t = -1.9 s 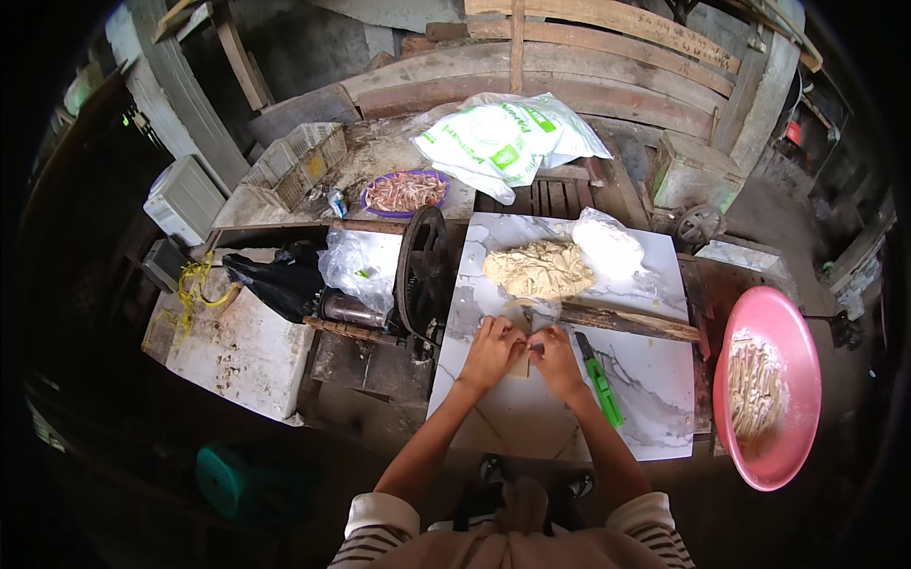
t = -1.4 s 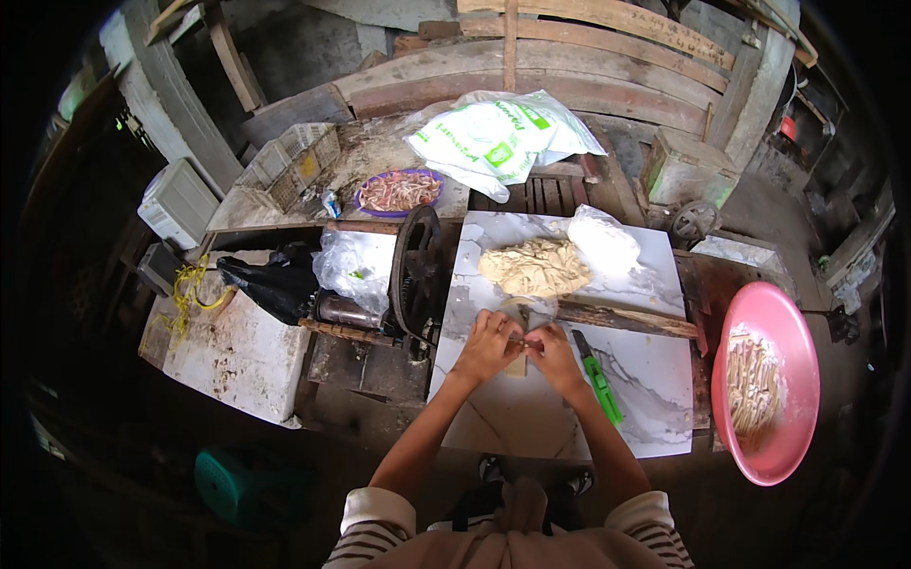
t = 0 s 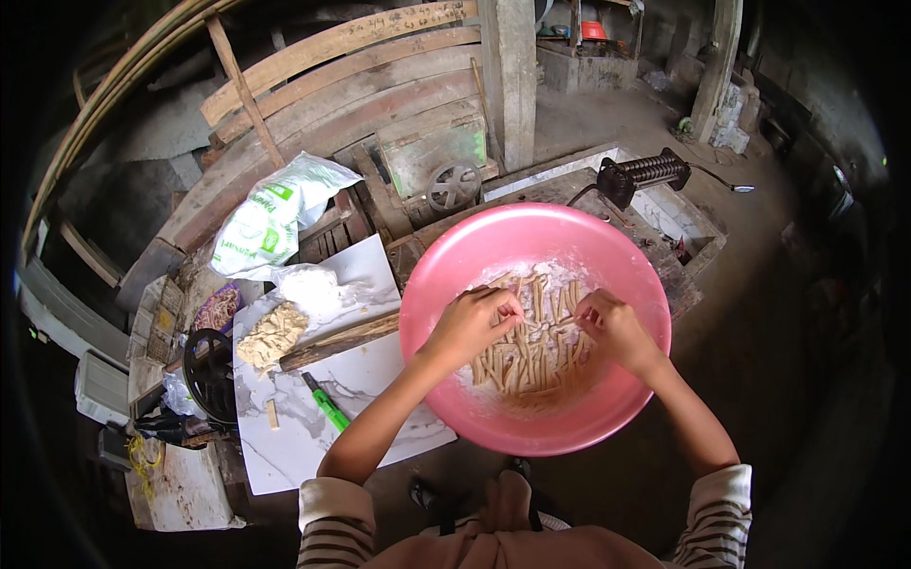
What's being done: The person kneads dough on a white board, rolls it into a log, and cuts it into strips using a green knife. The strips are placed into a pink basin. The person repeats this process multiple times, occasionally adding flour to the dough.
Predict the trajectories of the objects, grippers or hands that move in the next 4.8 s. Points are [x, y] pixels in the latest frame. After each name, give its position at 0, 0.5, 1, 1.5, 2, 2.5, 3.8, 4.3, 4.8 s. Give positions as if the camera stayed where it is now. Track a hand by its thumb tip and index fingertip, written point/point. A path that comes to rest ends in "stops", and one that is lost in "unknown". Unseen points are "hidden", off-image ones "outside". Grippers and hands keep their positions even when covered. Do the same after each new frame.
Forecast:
thin dough strip: [548, 323] [540, 305] hidden hidden hidden hidden hidden hidden hidden
thin dough strip: [273, 414] [273, 414] [273, 414] [275, 413] [276, 412] [277, 410] [299, 354] [538, 350] [530, 305]
left hand: [516, 321]/[512, 315] [523, 315]/[523, 309] [430, 338]/[417, 338] [281, 415]/[274, 402] [285, 413]/[283, 400] [285, 407]/[280, 400] [316, 353]/[311, 347] [521, 352]/[515, 344] [505, 316]/[509, 311]
right hand: [582, 324]/[583, 317] [549, 319]/[542, 317] [481, 328]/[469, 316] [306, 413]/[299, 405] [300, 408]/[293, 399] [302, 407]/[297, 398] [443, 329]/[443, 321] [562, 358]/[566, 352] [551, 311]/[548, 310]

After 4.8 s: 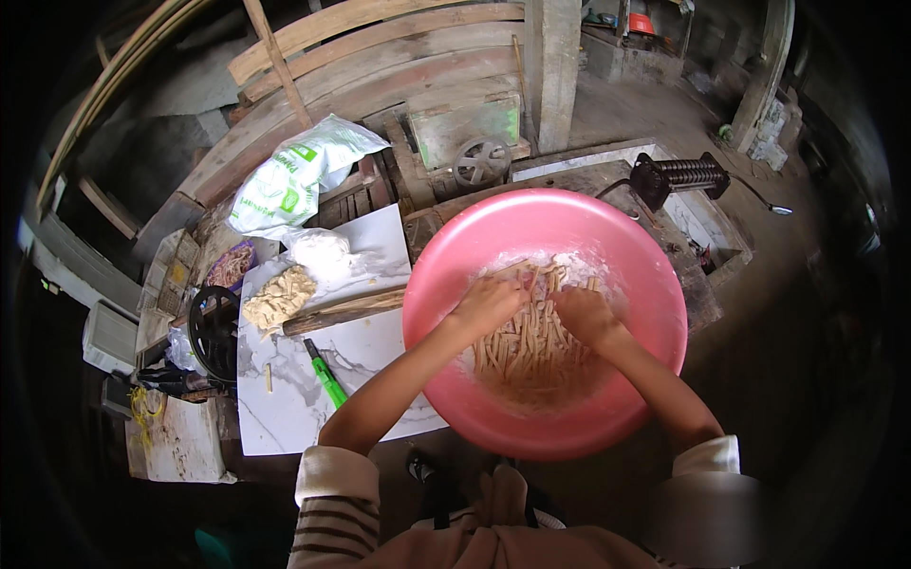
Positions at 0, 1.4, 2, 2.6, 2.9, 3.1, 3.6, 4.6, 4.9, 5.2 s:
small plastic bag of flour: [320, 255] [320, 255] [320, 255] [320, 255] [320, 255] [320, 255] [320, 255] [324, 252] [335, 252] [345, 262]
thin dough strip: [268, 378] [286, 380] [258, 359] [449, 337] [547, 369] [548, 350] hidden hidden hidden hidden
left hand: [515, 304]/[519, 299] [278, 370]/[276, 363] [261, 367]/[259, 358] [428, 346]/[417, 336] [536, 369]/[531, 355] [532, 355]/[529, 344] [433, 344]/[422, 347] [314, 262]/[293, 242] [327, 270]/[314, 241] [334, 268]/[326, 249]
right hand: [563, 304]/[561, 303] [296, 371]/[292, 362] [271, 362]/[266, 352] [496, 329]/[501, 324] [562, 365]/[566, 358] [563, 346]/[568, 339] [516, 333]/[513, 323] [337, 264]/[345, 232] [340, 255]/[350, 240] [344, 252]/[354, 245]

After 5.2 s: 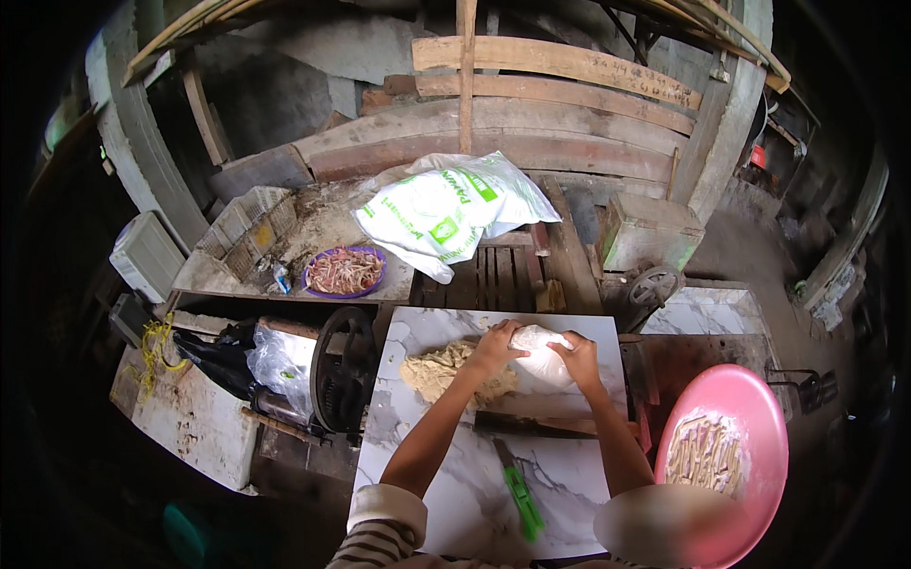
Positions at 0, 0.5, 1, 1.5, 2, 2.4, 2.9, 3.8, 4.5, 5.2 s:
left hand: [527, 354]/[520, 328] [535, 349]/[533, 334] [563, 337]/[553, 323] [572, 339]/[569, 324] [530, 335]/[529, 324] [531, 331]/[531, 324] [524, 321]/[520, 315] [535, 316]/[534, 310] [714, 453]/[714, 451] [683, 478]/[678, 478]
right hand: [548, 345]/[558, 340] [566, 354]/[565, 339] [603, 321]/[576, 307] [604, 325]/[581, 309] [594, 324]/[587, 324] [577, 327]/[569, 334] [533, 335]/[537, 337] [564, 333]/[561, 338] [736, 454]/[727, 449] [773, 424]/[769, 417]

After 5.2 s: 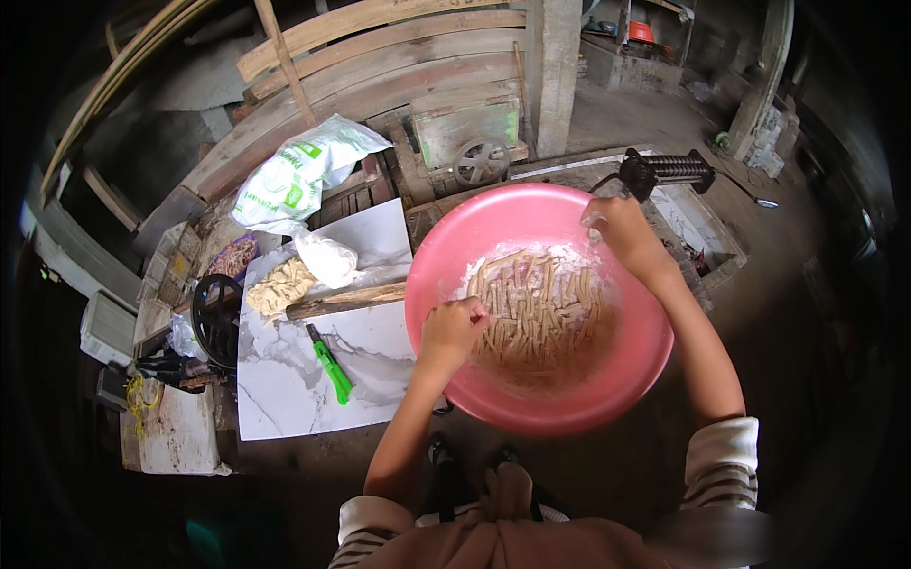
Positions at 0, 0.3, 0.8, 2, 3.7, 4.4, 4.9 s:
left hand: [487, 317]/[481, 318] [497, 350]/[490, 348] [550, 259]/[543, 251] [515, 250]/[511, 251] [277, 324]/[259, 303] [280, 309]/[266, 294] [269, 293]/[260, 286]
right hand: [597, 228]/[584, 220] [603, 270]/[588, 258] [562, 227]/[545, 218] [565, 252]/[554, 243] [278, 314]/[274, 286] [277, 305]/[274, 291] [271, 287]/[273, 276]

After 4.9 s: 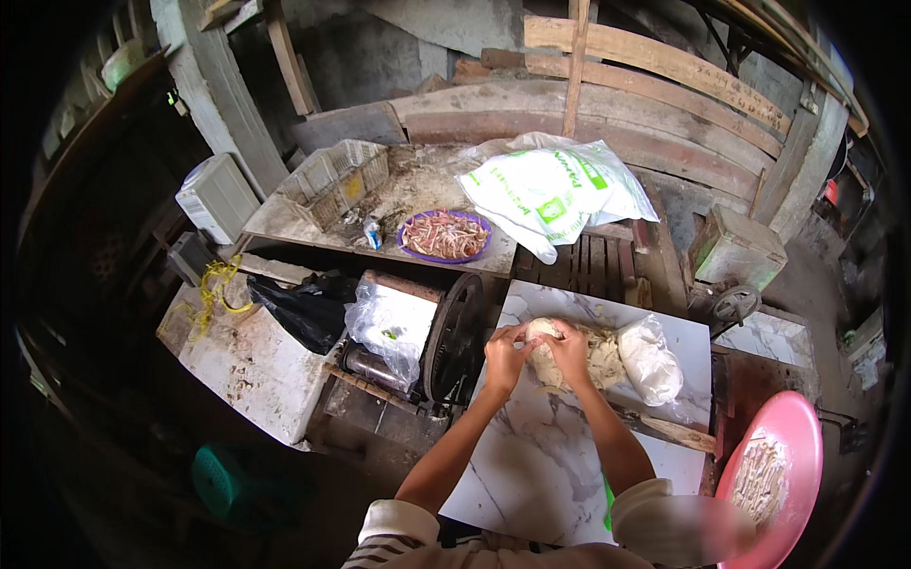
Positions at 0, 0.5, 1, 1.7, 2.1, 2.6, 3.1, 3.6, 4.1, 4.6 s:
small dough ball: [541, 331] [578, 311] [568, 413] [557, 472] [576, 454] [574, 452] [567, 455] [551, 458] [585, 459] [578, 460]
left hand: [538, 342]/[528, 324] [532, 350]/[525, 332] [535, 355]/[531, 340] [573, 432]/[569, 449] [574, 423]/[573, 402] [557, 404]/[569, 390] [567, 395]/[593, 400] [525, 382]/[532, 362] [508, 399]/[528, 380] [589, 436]/[585, 408]
right hand: [541, 334]/[548, 321] [575, 310]/[574, 302] [590, 379]/[573, 395] [594, 449]/[606, 436] [594, 429]/[572, 425] [603, 425]/[588, 417] [576, 450]/[578, 418] [563, 441]/[553, 433] [625, 421]/[601, 447] [594, 439]/[611, 413]

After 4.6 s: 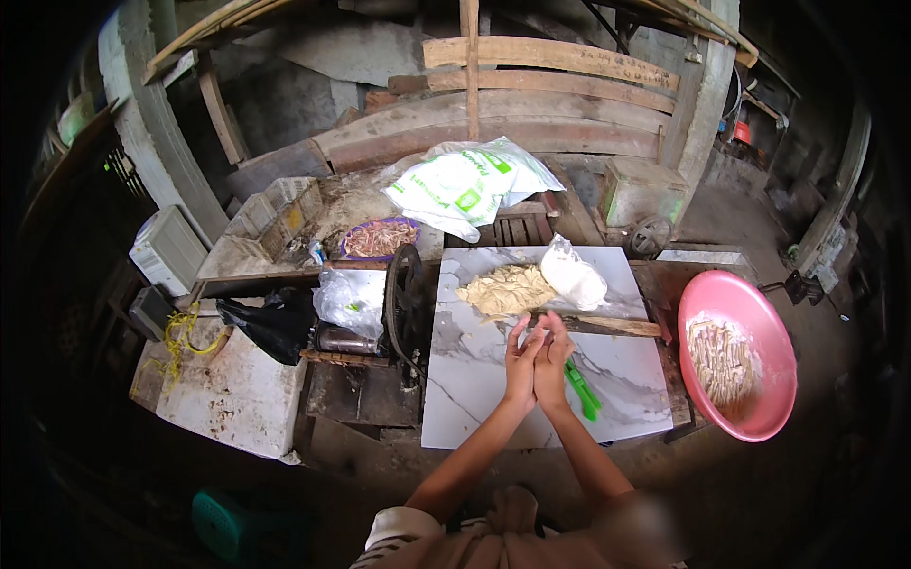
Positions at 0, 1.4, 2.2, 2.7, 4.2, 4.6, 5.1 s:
small dough ball: [537, 363] [525, 371] [552, 351] [542, 363] [531, 388] [523, 398] [513, 387]
left hand: [536, 334]/[527, 318] [508, 326]/[529, 324] [464, 325]/[480, 324] [528, 329]/[548, 336] [534, 369]/[541, 376] [526, 384]/[534, 390] [518, 392]/[525, 362]
right hand: [543, 340]/[550, 315] [533, 348]/[523, 333] [566, 324]/[553, 335] [560, 331]/[565, 320] [547, 351]/[540, 353] [536, 369]/[527, 372] [536, 392]/[536, 372]

